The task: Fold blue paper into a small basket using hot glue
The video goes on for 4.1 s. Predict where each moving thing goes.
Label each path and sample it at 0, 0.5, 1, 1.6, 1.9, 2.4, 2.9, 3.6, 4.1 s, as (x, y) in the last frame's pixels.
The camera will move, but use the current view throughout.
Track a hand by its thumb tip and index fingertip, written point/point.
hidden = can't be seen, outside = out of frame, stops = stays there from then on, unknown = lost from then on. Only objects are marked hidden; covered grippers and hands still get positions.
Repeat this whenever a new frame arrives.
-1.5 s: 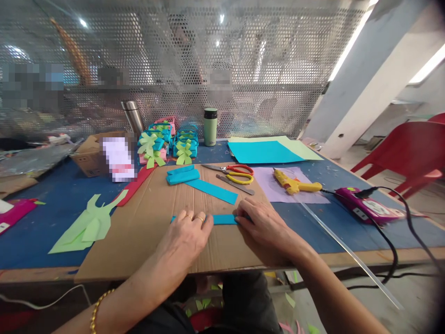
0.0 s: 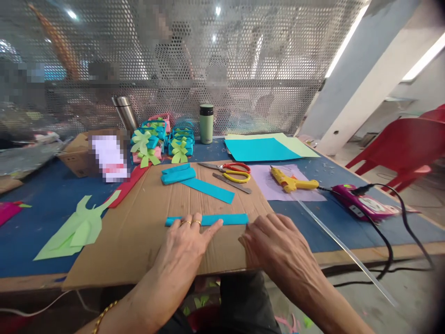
blue paper strip: (207, 220) (205, 220) (203, 220) (204, 220) (206, 220) (207, 218) (206, 216) (211, 217) (217, 217)
left hand: (192, 233)/(219, 219) (179, 243)/(202, 224) (158, 242)/(175, 224) (180, 223)/(187, 225) (192, 224)/(199, 221) (194, 215)/(196, 225) (193, 211)/(196, 217) (188, 221)/(206, 215) (205, 224)/(214, 213)
right hand: (246, 233)/(249, 240) (220, 238)/(214, 231) (219, 237)/(213, 232) (226, 224)/(229, 230) (226, 226)/(229, 231) (226, 216)/(228, 223) (224, 211)/(224, 216) (235, 225)/(232, 225) (240, 230)/(231, 227)

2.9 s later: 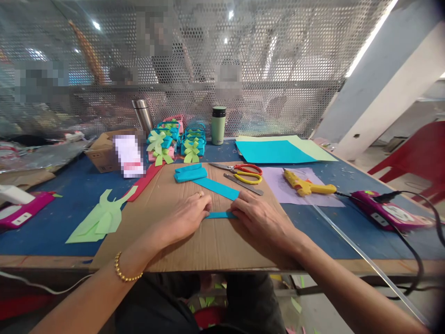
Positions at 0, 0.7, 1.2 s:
blue paper strip: (218, 215) (223, 216) (228, 217)
left hand: (206, 210)/(209, 215) (201, 219)/(217, 214) (216, 222)/(225, 213)
right hand: (236, 211)/(235, 216) (247, 226)/(244, 225) (252, 231)/(242, 227)

